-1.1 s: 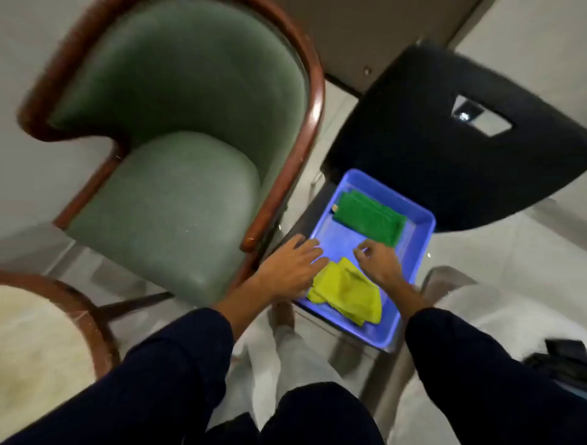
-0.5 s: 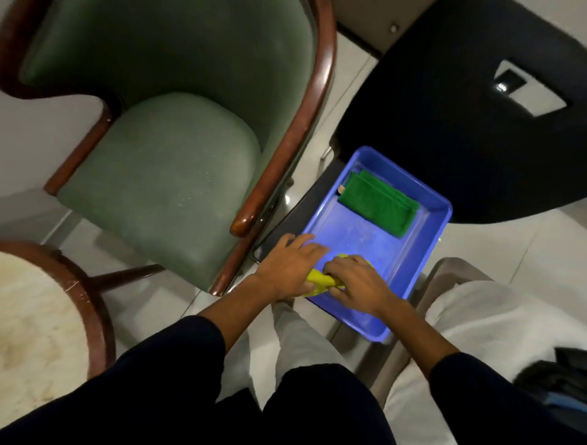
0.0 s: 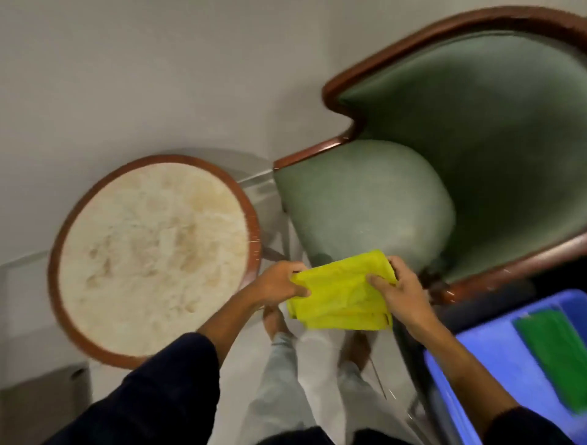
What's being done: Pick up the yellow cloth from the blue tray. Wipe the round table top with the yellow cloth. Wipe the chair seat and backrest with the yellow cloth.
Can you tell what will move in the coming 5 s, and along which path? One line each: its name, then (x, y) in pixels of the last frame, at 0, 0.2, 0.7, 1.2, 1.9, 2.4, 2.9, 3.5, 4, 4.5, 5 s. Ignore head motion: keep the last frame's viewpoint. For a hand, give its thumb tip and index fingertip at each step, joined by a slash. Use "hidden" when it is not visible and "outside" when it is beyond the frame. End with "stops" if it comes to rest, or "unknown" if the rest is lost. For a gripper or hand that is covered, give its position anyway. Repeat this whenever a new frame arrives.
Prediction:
yellow cloth: (342, 293) (264, 269) (238, 198) (242, 237) (216, 232) (271, 216) (333, 204) (309, 193) (341, 205) (371, 221) (388, 237)
left hand: (303, 295)/(300, 283) (243, 276)/(240, 266) (192, 243)/(178, 228) (171, 239)/(160, 231) (204, 238)/(188, 217) (266, 231)/(261, 215) (272, 210)/(261, 194) (270, 203)/(263, 192) stops
right hand: (358, 279)/(358, 266) (282, 248)/(294, 235) (219, 198)/(241, 181) (230, 272)/(229, 251) (232, 260)/(269, 253) (308, 217)/(316, 212) (309, 212)/(333, 198) (287, 228)/(288, 204) (331, 218)/(334, 198) (347, 216)/(370, 211) (370, 232)/(393, 225)

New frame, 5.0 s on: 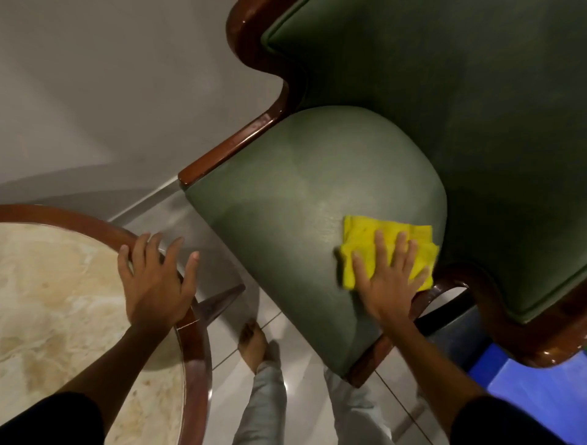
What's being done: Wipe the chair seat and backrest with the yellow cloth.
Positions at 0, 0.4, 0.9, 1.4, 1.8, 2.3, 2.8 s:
yellow cloth: (388, 252) (264, 208) (292, 264) outside outside outside outside
left hand: (193, 253)/(173, 238) (202, 264)/(185, 250) (279, 274)/(269, 265) outside outside (403, 1)/outside (401, 3)/outside
right hand: (357, 248)/(379, 226) (235, 241)/(248, 205) (320, 253)/(339, 258) outside outside outside outside

